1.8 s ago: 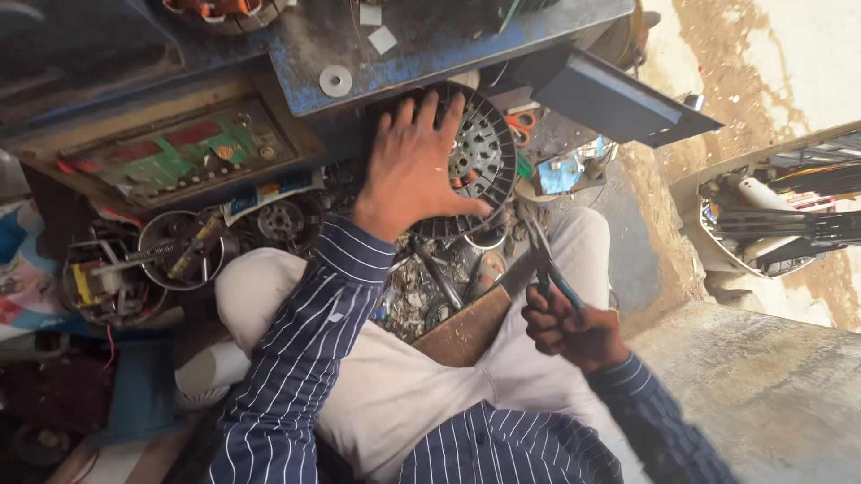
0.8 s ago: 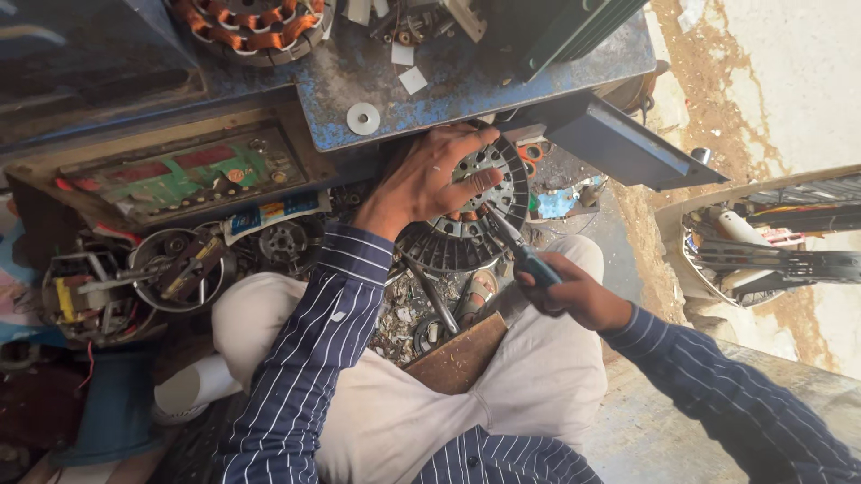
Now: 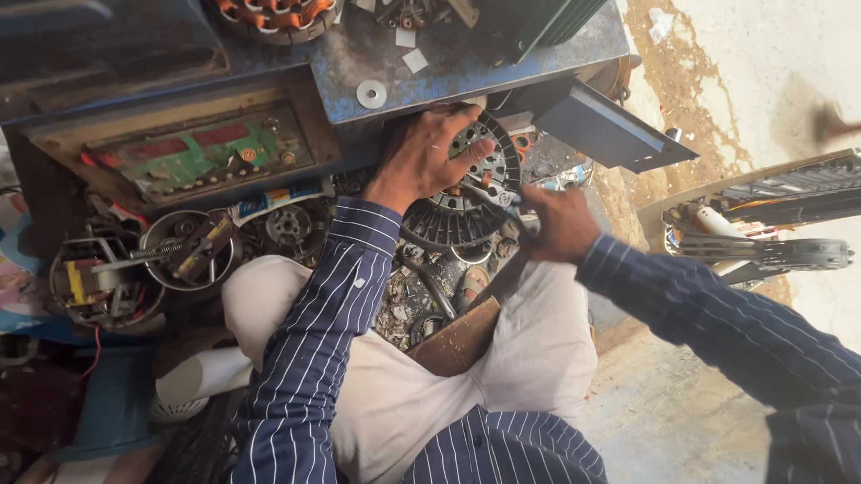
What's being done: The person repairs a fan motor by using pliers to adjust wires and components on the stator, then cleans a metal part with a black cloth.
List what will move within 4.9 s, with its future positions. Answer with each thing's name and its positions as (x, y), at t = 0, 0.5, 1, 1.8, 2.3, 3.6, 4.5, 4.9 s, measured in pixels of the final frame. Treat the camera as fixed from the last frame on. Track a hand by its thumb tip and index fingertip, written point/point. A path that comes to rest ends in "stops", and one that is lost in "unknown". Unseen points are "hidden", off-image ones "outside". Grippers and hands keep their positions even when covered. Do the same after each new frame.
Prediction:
blue-handled pliers: (503, 210) (506, 221) (541, 259) (546, 273) (518, 219) (507, 224) (498, 198) (511, 208)
left hand: (490, 147)/(476, 108) (488, 157)/(475, 118) (484, 148)/(476, 120) (496, 206)/(473, 99) (478, 132)/(472, 101) (487, 141)/(472, 120) stops
right hand: (523, 239)/(522, 203) (525, 261)/(506, 232) (581, 322)/(552, 304) (569, 319)/(542, 303) (566, 250)/(536, 248) (516, 255)/(522, 221) (519, 234)/(516, 196) (531, 261)/(503, 245)

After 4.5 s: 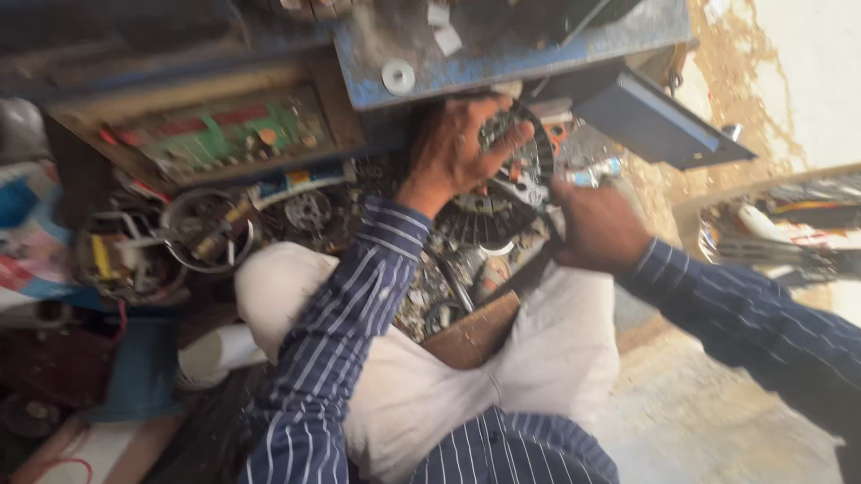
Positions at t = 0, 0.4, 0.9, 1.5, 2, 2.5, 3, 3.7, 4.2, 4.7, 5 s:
blue-handled pliers: (534, 196) (547, 208) (556, 302) (576, 263) (542, 218) (545, 233) (534, 222) (520, 226) (528, 204) (539, 211) (528, 204)
left hand: (525, 140)/(506, 107) (525, 136)/(508, 111) (524, 212)/(523, 122) (529, 205)/(510, 96) (524, 157)/(515, 117) (523, 160)/(511, 122) (522, 171)/(511, 120) (512, 163)/(504, 111) (525, 148)/(510, 95) (525, 147)/(516, 93) (524, 149)/(516, 92)
right hand: (553, 237)/(554, 196) (564, 267)/(536, 246) (573, 330)/(552, 321) (597, 314)/(574, 297) (563, 263)/(555, 257) (557, 273)/(560, 253) (543, 258)/(543, 229) (530, 271)/(519, 257) (553, 249)/(529, 240) (555, 257)/(551, 208) (537, 255)/(542, 209)

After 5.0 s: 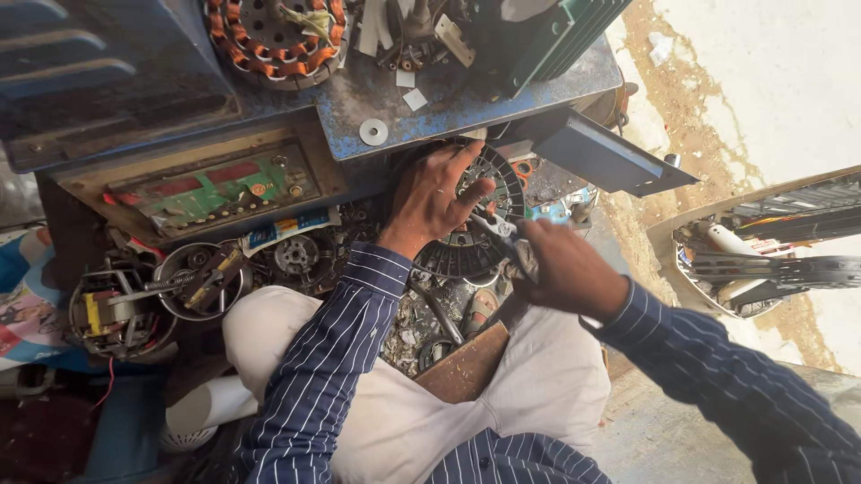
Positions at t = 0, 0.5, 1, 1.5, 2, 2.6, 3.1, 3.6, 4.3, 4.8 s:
blue-handled pliers: (504, 233) (505, 237) (535, 322) (542, 327) (552, 308) (526, 250) (516, 267) (509, 243) (494, 269) (546, 248)
round metal fan stator with shaft: (465, 202) (460, 202) (469, 207) (473, 211) (465, 205) (468, 200) (477, 204) (469, 199) (458, 221) (485, 210)
left hand: (494, 184)/(481, 134) (491, 177)/(472, 141) (487, 186)/(477, 144) (466, 267)/(477, 150) (499, 218)/(484, 138) (497, 172)/(487, 148) (493, 169)/(482, 152) (488, 179)/(488, 159) (476, 194)/(470, 172) (484, 181)/(484, 169)
right hand: (520, 280)/(519, 237) (523, 278)/(516, 250) (564, 374)/(536, 347) (559, 348)/(533, 334) (583, 354)/(543, 329) (571, 295)/(536, 281) (526, 310)/(523, 249) (521, 288)/(515, 241) (512, 312)/(489, 281) (571, 294)/(549, 270)

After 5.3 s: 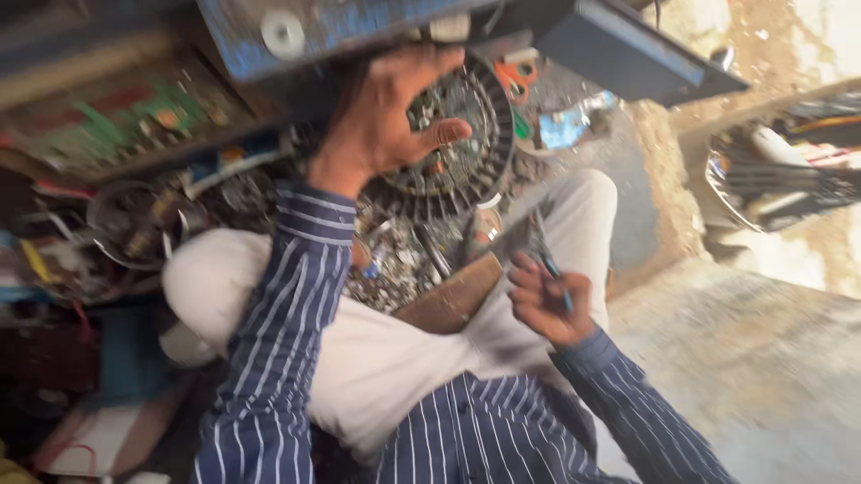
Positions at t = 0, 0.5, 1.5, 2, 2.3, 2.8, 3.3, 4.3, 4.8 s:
blue-handled pliers: (543, 253) (550, 243) (486, 202) (467, 184) (470, 208) (469, 194) (524, 260) hidden hidden
round metal fan stator with shaft: (440, 133) (436, 122) (428, 120) (421, 121) (426, 146) (417, 136) (425, 135) (432, 116) (450, 134)
left hand: (470, 141)/(461, 56) (453, 187)/(424, 44) (455, 74)/(449, 62) (449, 85)/(445, 60) (462, 109)/(457, 94) (438, 85)/(441, 74) (432, 95)/(442, 62) (443, 183)/(451, 44) (484, 190)/(452, 108)
right hand: (561, 293)/(544, 273) (560, 286)/(536, 260) (503, 251)/(493, 201) (470, 226)/(472, 193) (471, 255)/(479, 232) (476, 231)/(479, 210) (536, 293)/(519, 277) (516, 111)/(527, 75) (477, 121)/(467, 91)

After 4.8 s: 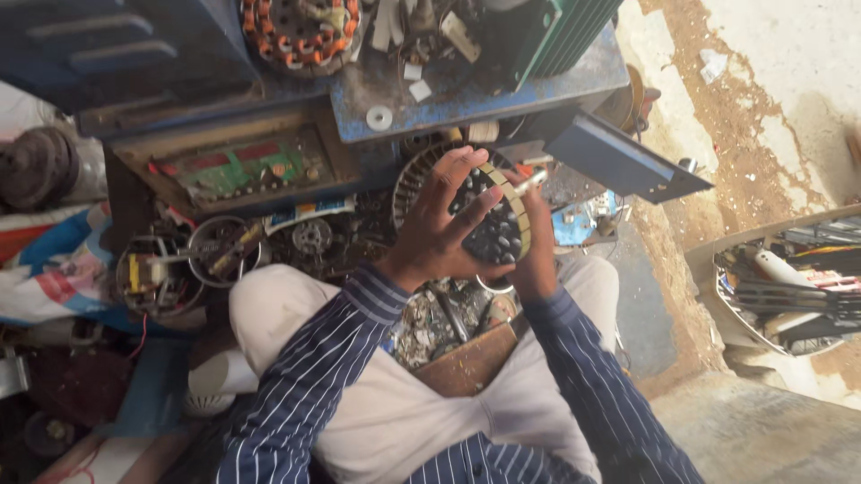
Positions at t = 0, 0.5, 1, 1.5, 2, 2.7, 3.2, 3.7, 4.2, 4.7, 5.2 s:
round metal fan stator with shaft: (490, 215) (469, 207) (477, 236) stops
left hand: (513, 260)/(500, 189) (394, 212)/(360, 152) (428, 236)/(423, 183) (420, 295)/(411, 274) (429, 320)/(417, 307) (431, 318)/(427, 300) (406, 288)/(408, 261) (386, 303)/(406, 281) (388, 346)/(422, 333) (278, 394)/(309, 372) (349, 360)/(366, 344)
right hand: (511, 209)/(504, 187) (493, 207)/(509, 185) (541, 267)/(528, 242) (483, 322)/(468, 307) (418, 313)/(410, 308) (432, 309)/(428, 297) (432, 332)/(433, 296) (425, 413)/(407, 371) (476, 375)/(471, 367) (496, 357)/(488, 342) (504, 281)/(506, 276)

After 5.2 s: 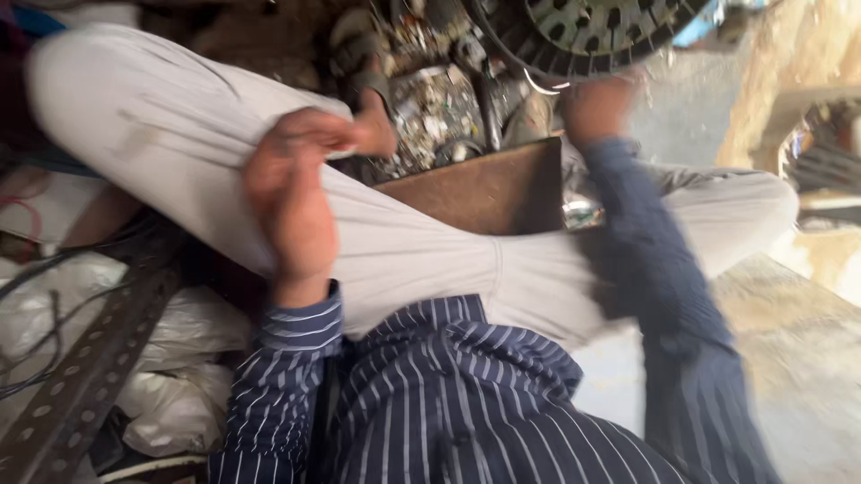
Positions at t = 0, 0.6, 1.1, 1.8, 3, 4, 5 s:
left hand: (321, 149)/(352, 130) (448, 109)/(446, 79) (385, 222)/(420, 193) (556, 165)/(567, 143) unknown
right hand: (549, 96)/(552, 90) (525, 205)/(471, 246) (574, 182)/(565, 155) (613, 306)/(643, 247) (579, 70)/(593, 70) (581, 89)/(588, 81) (560, 91)/(570, 90)

